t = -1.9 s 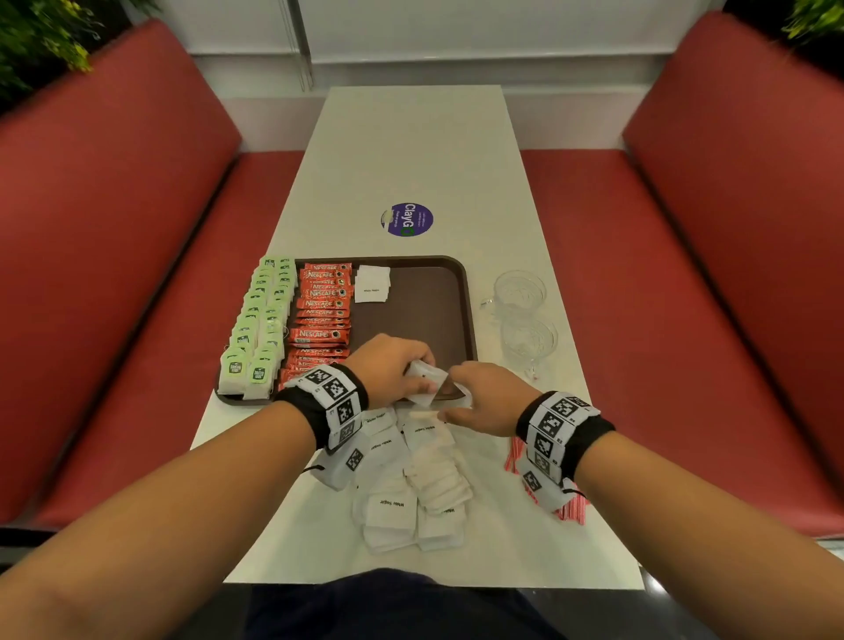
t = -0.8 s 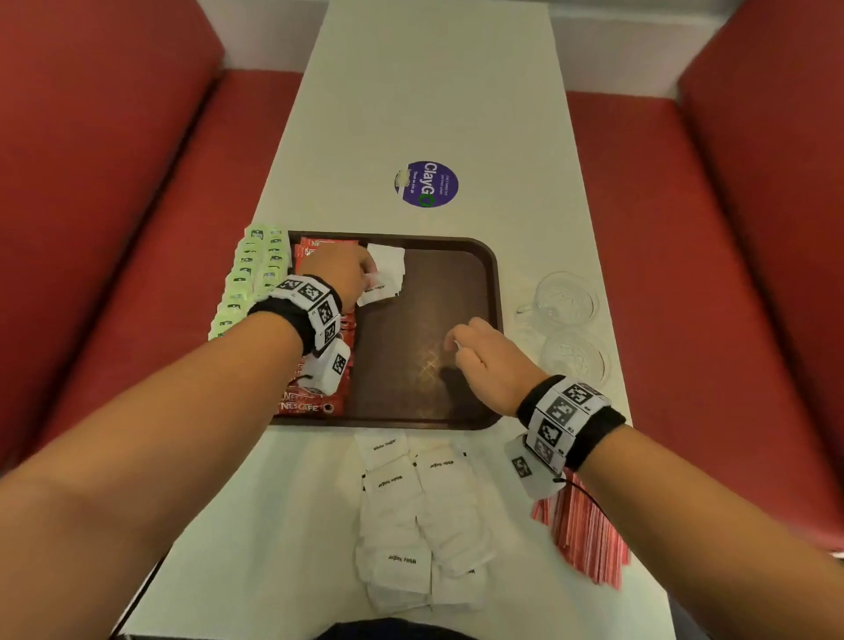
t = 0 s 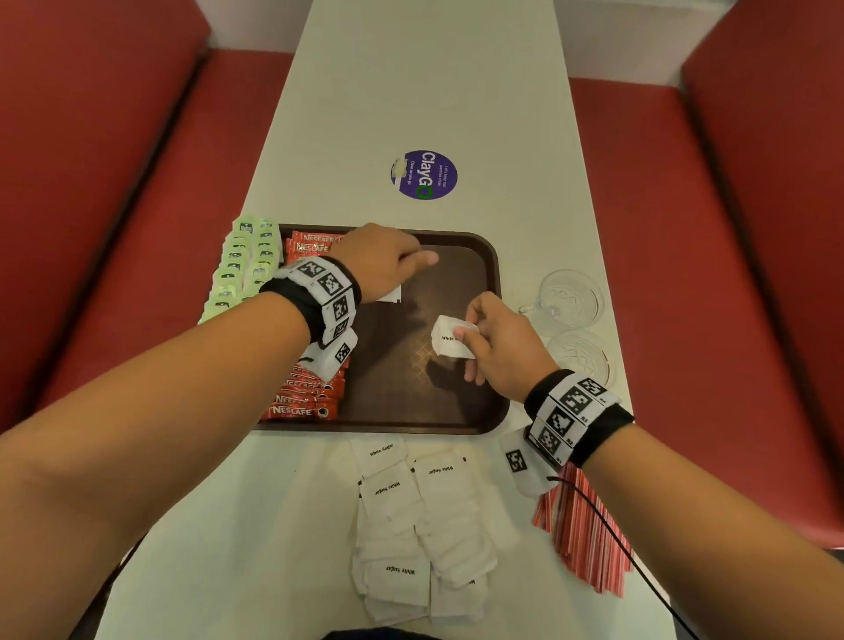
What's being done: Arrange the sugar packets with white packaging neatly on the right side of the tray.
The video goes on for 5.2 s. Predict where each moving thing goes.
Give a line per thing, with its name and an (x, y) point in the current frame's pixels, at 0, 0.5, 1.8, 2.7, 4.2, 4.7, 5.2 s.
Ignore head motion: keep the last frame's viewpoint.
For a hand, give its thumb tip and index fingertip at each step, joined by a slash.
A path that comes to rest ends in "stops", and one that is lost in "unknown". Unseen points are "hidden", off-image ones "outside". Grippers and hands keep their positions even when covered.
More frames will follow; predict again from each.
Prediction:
white sugar packet: (454, 337) (435, 312) (382, 303) (382, 303) hidden hidden hidden
white sugar packet: (380, 453) (380, 453) (380, 453) (381, 471) (378, 301) (384, 297) hidden
white sugar packet: (440, 472) (440, 472) (452, 489) (474, 480) (423, 383) (427, 368) (433, 347)
left hand: (435, 256)/(414, 268) (424, 308)/(424, 302) (382, 422)/(376, 425) (375, 487)/(362, 473) (375, 292)/(367, 285) (388, 286)/(367, 267) (429, 341)/(425, 335)
right hand: (460, 326)/(467, 327) (441, 336)/(449, 312) (457, 492)/(451, 470) (472, 482)/(465, 474) (434, 370)/(431, 375) (440, 348)/(439, 353) (431, 348)/(434, 337)

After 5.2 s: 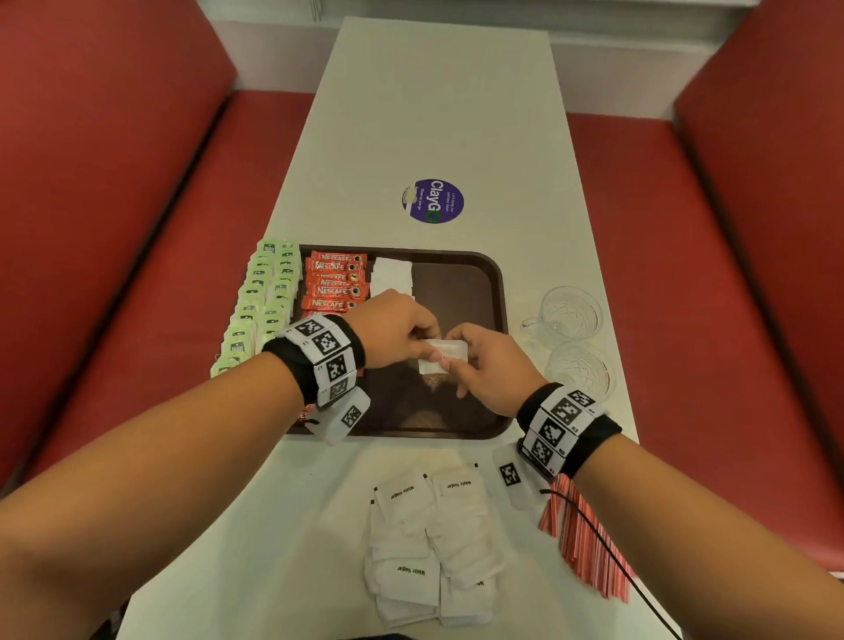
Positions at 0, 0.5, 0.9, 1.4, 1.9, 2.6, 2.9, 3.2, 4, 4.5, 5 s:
white sugar packet: (443, 355) (392, 323) (394, 321) hidden hidden (393, 326) (393, 326) (393, 326) (393, 326) hidden hidden
white sugar packet: (402, 495) (402, 495) (402, 495) (402, 495) (402, 495) (404, 482) (405, 483) (401, 479) (420, 386) (390, 327) (393, 329)
white sugar packet: (456, 484) (456, 484) (457, 482) (460, 483) (468, 460) (476, 466) (472, 447) (470, 456) (454, 392) (452, 397) (441, 391)
left hand: (439, 351)/(435, 346) (386, 321)/(379, 313) (387, 314)/(367, 289) (418, 309)/(396, 300) (438, 390)/(427, 390) (397, 504)/(423, 472) (395, 507)/(401, 475) (397, 500)/(402, 473) (423, 389)/(421, 383) (388, 324)/(381, 314) (396, 325)/(377, 296)
right hand: (441, 357)/(444, 347) (453, 465)/(440, 428) (454, 497)/(445, 463) (456, 500)/(464, 475) (461, 474)/(466, 449) (500, 471)/(488, 468) (480, 465)/(460, 452) (461, 479)/(453, 465) (439, 395)/(436, 390) (457, 377)/(462, 391) (455, 375)/(451, 386)

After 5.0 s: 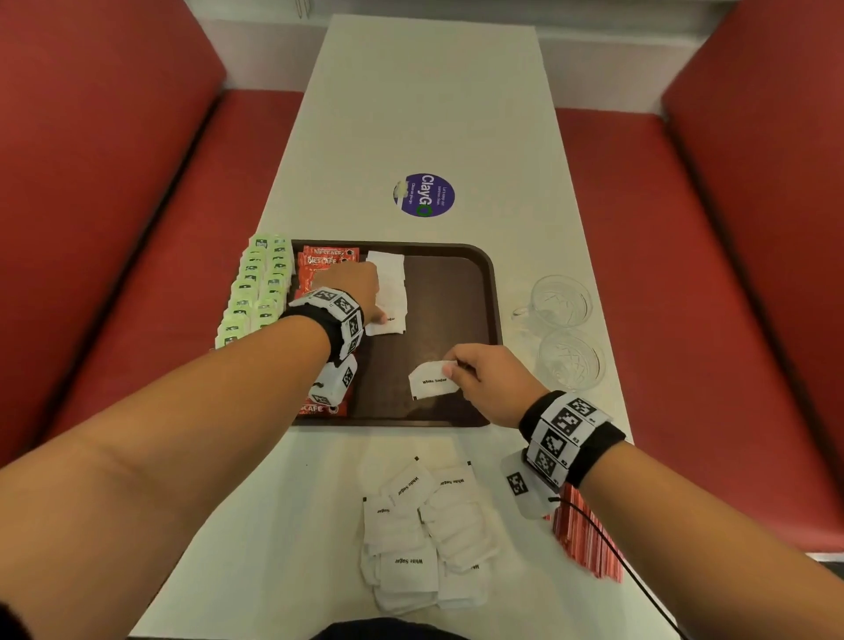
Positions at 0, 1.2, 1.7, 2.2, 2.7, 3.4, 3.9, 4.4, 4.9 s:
white sugar packet: (434, 379) (385, 333) (390, 337) (390, 337) (390, 337) (390, 337) hidden hidden hidden
white sugar packet: hidden hidden (387, 511) (397, 499) (400, 465) (419, 388) (383, 341) (392, 342) (396, 343)
white sugar packet: (410, 484) (410, 475) (407, 481) (453, 452) (470, 450) (457, 392) (450, 371) stops
left hand: (389, 317)/(370, 289) (382, 324)/(369, 303) (395, 342)/(384, 340) (400, 526)/(409, 481) (402, 476)/(410, 458) (418, 397)/(416, 390) (375, 336)/(365, 326) (406, 319)/(376, 306) (415, 321)/(384, 313)
right hand: (447, 363)/(444, 374) (412, 477)/(400, 457) (418, 474)/(418, 473) (470, 450)/(431, 412) (474, 446)/(484, 450) (432, 393)/(424, 388) (453, 366)/(460, 368) (460, 372)/(462, 372) (451, 368)/(460, 375)

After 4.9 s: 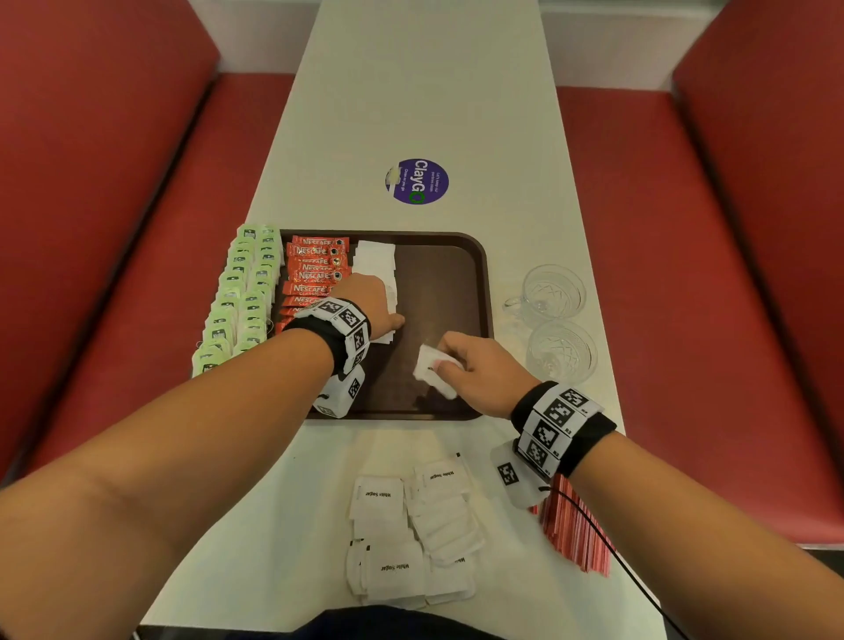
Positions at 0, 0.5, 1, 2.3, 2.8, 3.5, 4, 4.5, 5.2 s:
white sugar packet: (437, 369) (422, 358) (377, 329) (382, 343) (369, 352) (369, 352) (369, 352) hidden hidden
white sugar packet: (377, 496) (377, 496) (377, 496) (377, 496) (381, 490) (388, 418) (396, 397) (373, 348) (381, 353)
white sugar packet: (440, 475) (440, 475) (440, 475) (437, 460) (456, 474) (441, 443) (431, 425) (438, 395) (413, 380)
left hand: (404, 313)/(373, 305) (430, 347)/(417, 342) (372, 322)/(370, 314) (388, 348)/(382, 334) (374, 516)/(387, 469) (385, 423)/(377, 409) (394, 408)/(392, 396) (366, 349)/(359, 331) (415, 331)/(402, 338)
right hand: (438, 361)/(446, 369) (424, 346)/(428, 352) (418, 396)/(418, 366) (438, 448)/(439, 446) (453, 443)/(438, 452) (419, 425)/(424, 431) (412, 402)/(411, 418) (440, 374)/(434, 368) (428, 358)/(431, 362)

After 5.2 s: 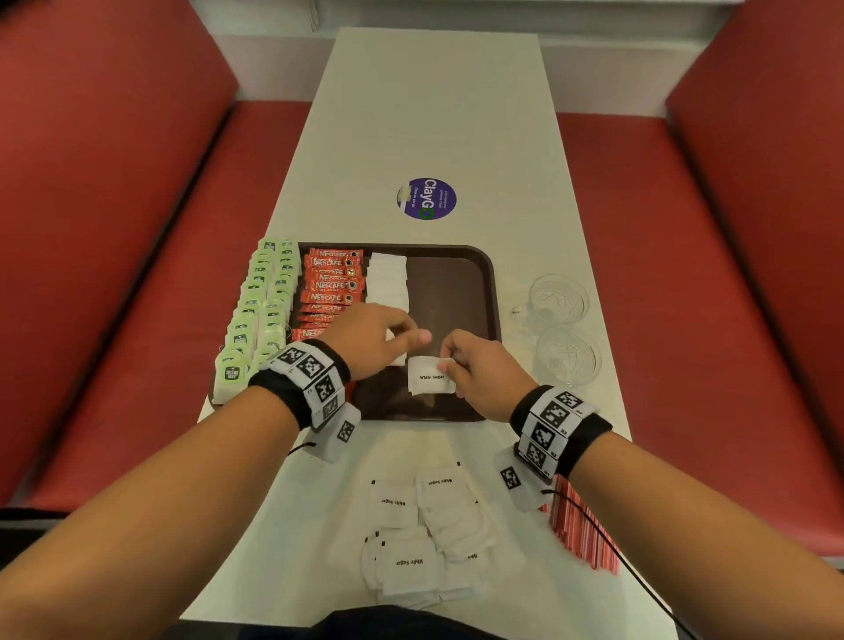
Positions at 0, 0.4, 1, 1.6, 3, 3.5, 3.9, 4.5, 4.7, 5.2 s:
white sugar packet: (430, 375) (384, 349) (386, 363) (387, 372) (387, 372) (387, 372) (387, 372) hidden hidden hidden
white sugar packet: (393, 503) (393, 503) (393, 503) (393, 503) (393, 476) (414, 414) (415, 409) (383, 369) (383, 369) (391, 374)
white sugar packet: (439, 483) (439, 483) (439, 480) (438, 479) (456, 437) (453, 426) (448, 407) (457, 390) (450, 394) (443, 384)
left hand: (429, 334)/(416, 341) (378, 338)/(374, 334) (380, 354)/(365, 339) (411, 348)/(377, 336) (396, 488)/(393, 468) (421, 422)/(411, 416) (405, 408)/(410, 403) (374, 361)/(362, 345) (376, 362)/(360, 344) (388, 378)/(387, 365)
right hand: (441, 360)/(444, 363) (421, 423)/(427, 396) (438, 492)/(431, 460) (436, 484)/(434, 465) (456, 444)/(441, 430) (417, 435)/(433, 444) (423, 412)/(425, 415) (449, 393)/(460, 393) (444, 390)/(450, 391) (446, 379)/(443, 379)

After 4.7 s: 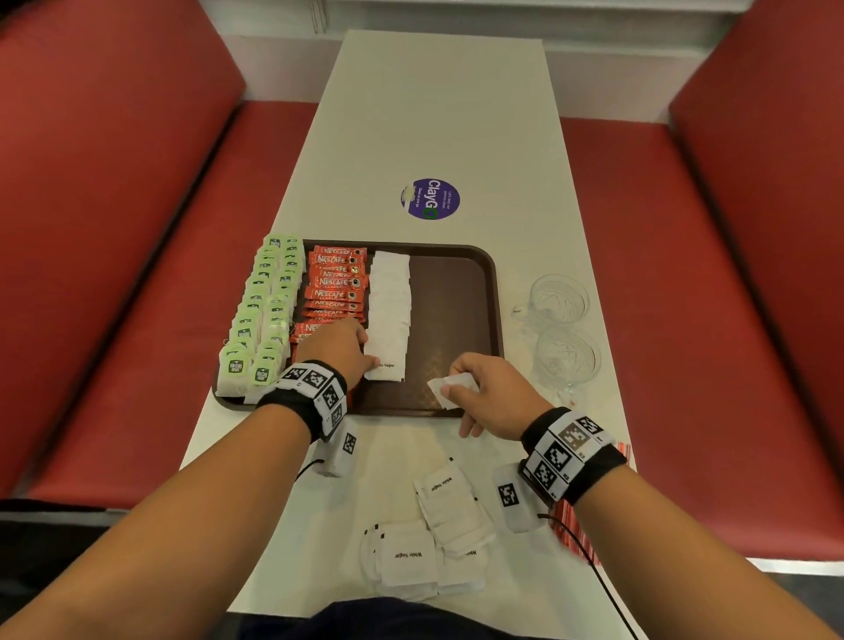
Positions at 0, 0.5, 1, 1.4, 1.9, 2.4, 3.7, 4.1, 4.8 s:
white sugar packet: (451, 389) (444, 380) (426, 372) (381, 379) (391, 382) (392, 382) hidden hidden hidden
white sugar packet: hidden hidden hidden hidden hidden hidden (435, 441) (426, 408) (383, 387)
white sugar packet: (440, 484) (440, 484) (440, 484) (440, 484) (438, 481) (437, 469) (469, 442) (463, 408) (468, 399)
left hand: (378, 358)/(363, 341) (390, 374)/(389, 362) (413, 363)/(415, 364) (370, 371)/(367, 365) (390, 383)/(387, 369) (402, 382)/(397, 371) (447, 447)/(440, 436) (435, 414)/(426, 408) (381, 385)/(370, 367)
right hand: (445, 385)/(451, 387) (448, 375)/(445, 375) (433, 382)/(435, 375) (439, 487)/(431, 449) (441, 480)/(439, 463) (441, 466)/(442, 459) (458, 463)/(455, 438) (439, 414)/(455, 422) (470, 399)/(468, 398)

